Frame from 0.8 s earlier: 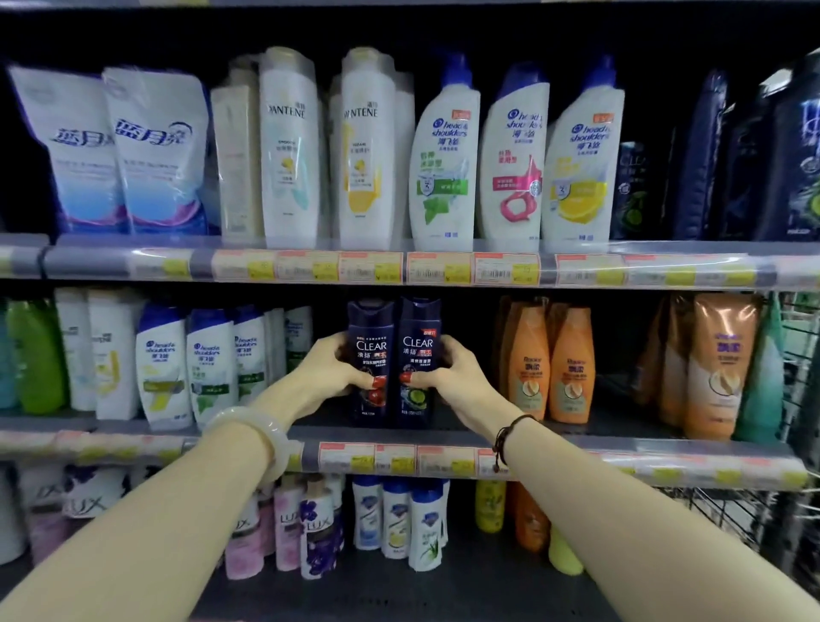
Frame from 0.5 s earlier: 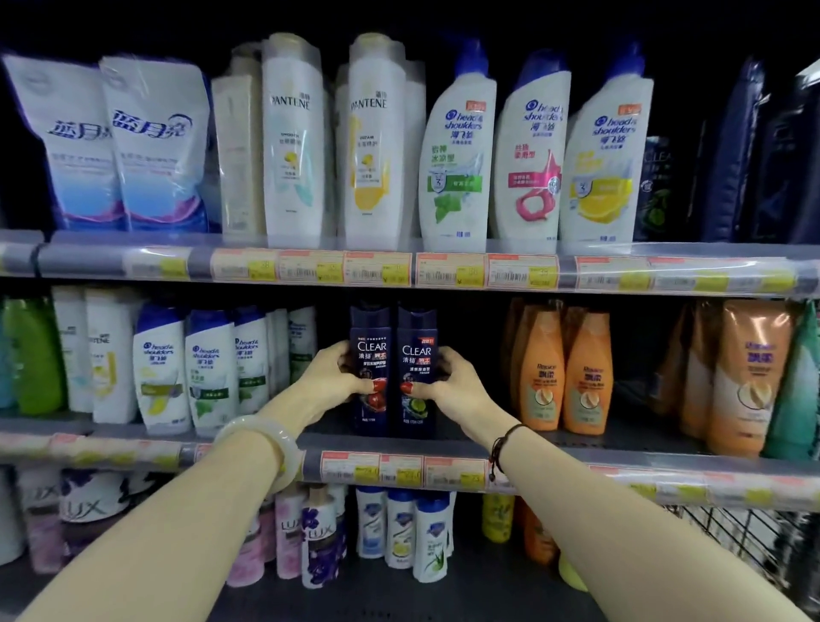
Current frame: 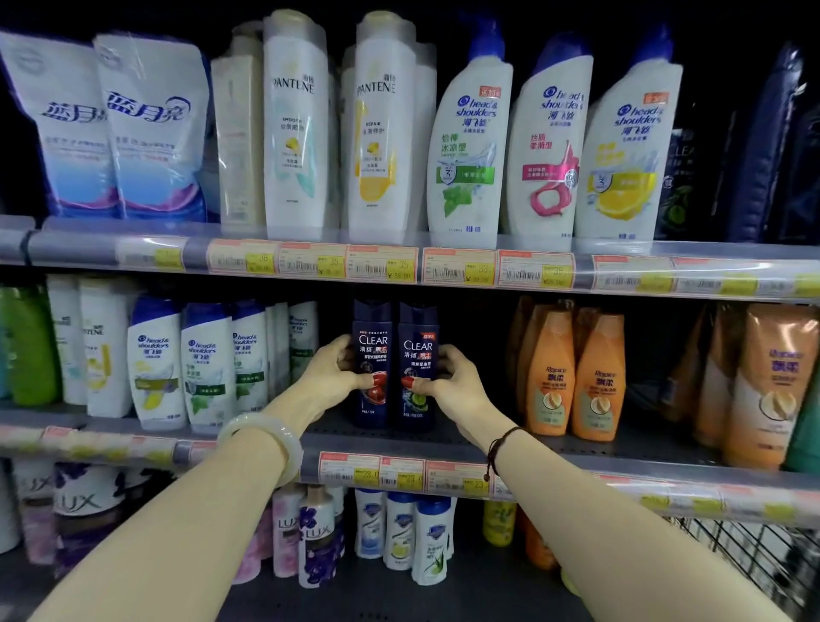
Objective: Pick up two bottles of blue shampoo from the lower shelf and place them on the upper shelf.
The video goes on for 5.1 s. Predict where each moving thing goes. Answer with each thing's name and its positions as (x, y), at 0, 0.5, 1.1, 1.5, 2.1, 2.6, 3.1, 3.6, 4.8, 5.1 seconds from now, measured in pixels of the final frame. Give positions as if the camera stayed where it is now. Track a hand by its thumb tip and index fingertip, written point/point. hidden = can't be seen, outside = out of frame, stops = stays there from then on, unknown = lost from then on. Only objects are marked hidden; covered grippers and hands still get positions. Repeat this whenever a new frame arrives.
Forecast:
left hand: (375, 383)/(369, 342) (376, 382)/(364, 360) (412, 437)/(409, 405) (499, 525)/(499, 496) outside/(604, 590) outside/(672, 597) outside/(674, 604) outside/(662, 583) outside/(661, 598) outside/(682, 608)
right hand: (404, 382)/(422, 353) (410, 383)/(425, 358) (466, 440)/(469, 426) (549, 538)/(548, 527) outside outside outside outside outside outside

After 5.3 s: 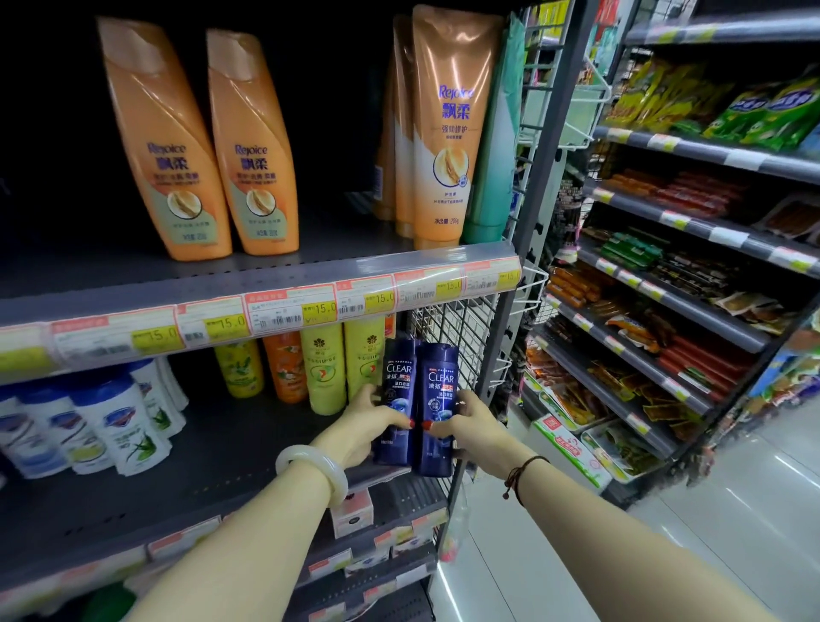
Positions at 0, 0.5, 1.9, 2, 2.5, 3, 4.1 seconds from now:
dark blue Clear shampoo bottle with blue-green leaf graphic: (398, 401) (327, 423) outside outside outside outside outside
dark blue Clear shampoo bottle with blue swirl graphic: (437, 409) (379, 419) outside outside outside outside outside
left hand: (410, 428)/(395, 391) (341, 467)/(337, 408) outside outside outside outside outside
right hand: (427, 433)/(436, 402) (376, 456)/(373, 403) outside outside outside outside outside

